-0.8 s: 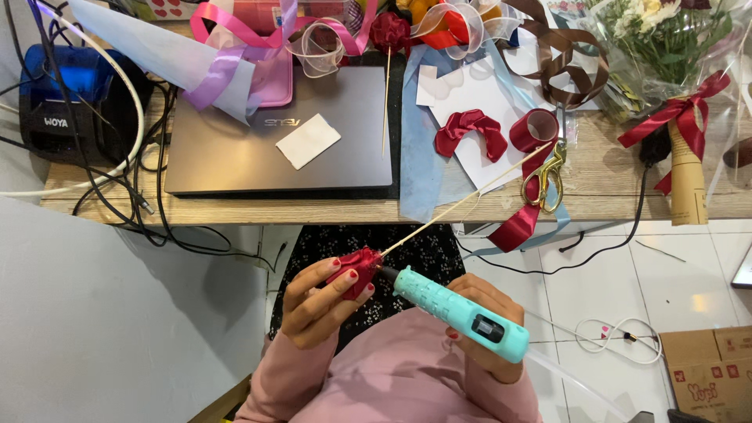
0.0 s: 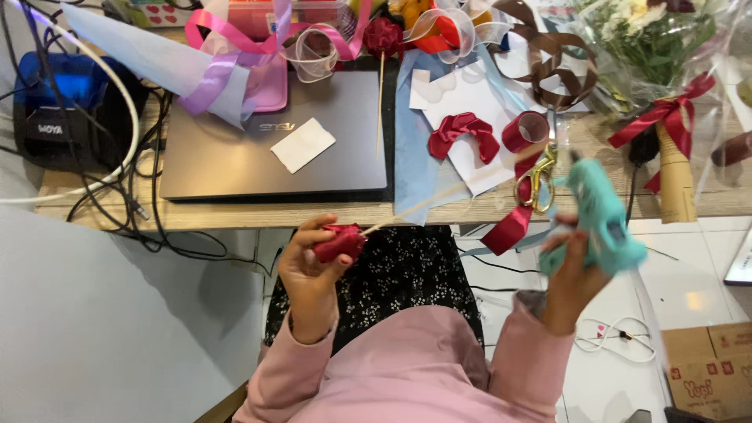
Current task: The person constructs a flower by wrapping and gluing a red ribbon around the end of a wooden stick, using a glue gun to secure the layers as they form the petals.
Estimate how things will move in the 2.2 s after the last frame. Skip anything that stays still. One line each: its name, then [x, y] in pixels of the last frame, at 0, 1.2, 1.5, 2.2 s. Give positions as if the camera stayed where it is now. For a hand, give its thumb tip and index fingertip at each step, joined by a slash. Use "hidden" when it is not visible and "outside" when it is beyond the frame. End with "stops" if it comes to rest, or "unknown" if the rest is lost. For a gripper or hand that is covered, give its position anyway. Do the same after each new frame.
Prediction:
red ribbon rose on a wooden stick: [341, 243] [372, 259] [370, 260] [358, 219]
turquoise glue gun: [599, 217] [597, 159] stops
left hand: [349, 253]/[331, 236] [379, 273]/[365, 251] [377, 276]/[365, 250] [360, 221]/[351, 207]
right hand: [579, 227]/[579, 217] [431, 254]/[439, 256] [425, 249]/[432, 250] [393, 213]/[413, 184]

